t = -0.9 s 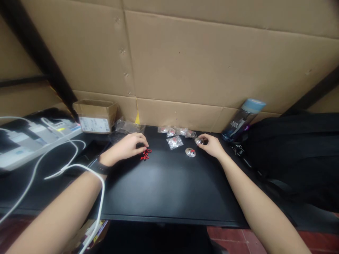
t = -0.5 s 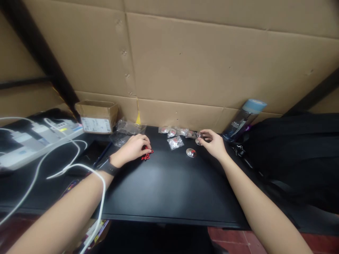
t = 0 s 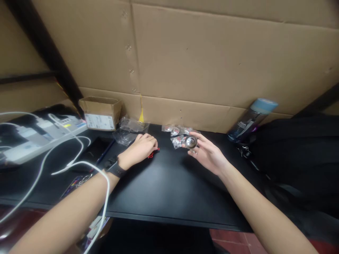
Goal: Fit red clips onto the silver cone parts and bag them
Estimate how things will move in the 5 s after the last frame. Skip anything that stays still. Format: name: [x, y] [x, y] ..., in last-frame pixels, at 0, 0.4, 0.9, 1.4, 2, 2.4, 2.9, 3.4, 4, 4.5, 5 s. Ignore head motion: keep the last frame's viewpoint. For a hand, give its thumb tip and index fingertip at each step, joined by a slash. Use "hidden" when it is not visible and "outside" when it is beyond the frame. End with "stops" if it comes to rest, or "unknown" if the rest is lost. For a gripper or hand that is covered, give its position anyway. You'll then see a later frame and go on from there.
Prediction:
silver cone part: [191, 143] [180, 150] [177, 154] [177, 154] [177, 155] [177, 155] [178, 153] stops
small red clip: [157, 150] [175, 151] [173, 155] [173, 154] [173, 155] [174, 155] [175, 155] [174, 155] [174, 154] [175, 154] [176, 156]
left hand: [158, 147]/[154, 149] [172, 151]/[173, 151] [175, 157]/[176, 155] [175, 155]/[175, 156] [175, 155]/[174, 158] [174, 155]/[175, 158] [175, 156]/[176, 156] [174, 154]/[174, 156] [173, 155]/[175, 155] [176, 153]/[176, 156] [175, 153]/[176, 157]
right hand: [197, 140]/[191, 133] [183, 155]/[182, 145] [178, 163]/[179, 147] [177, 164]/[180, 149] [176, 165]/[179, 149] [176, 164]/[180, 150] [176, 164]/[181, 147] [177, 163]/[180, 147] [177, 163]/[180, 148] [177, 165]/[181, 150] [178, 161]/[184, 149]

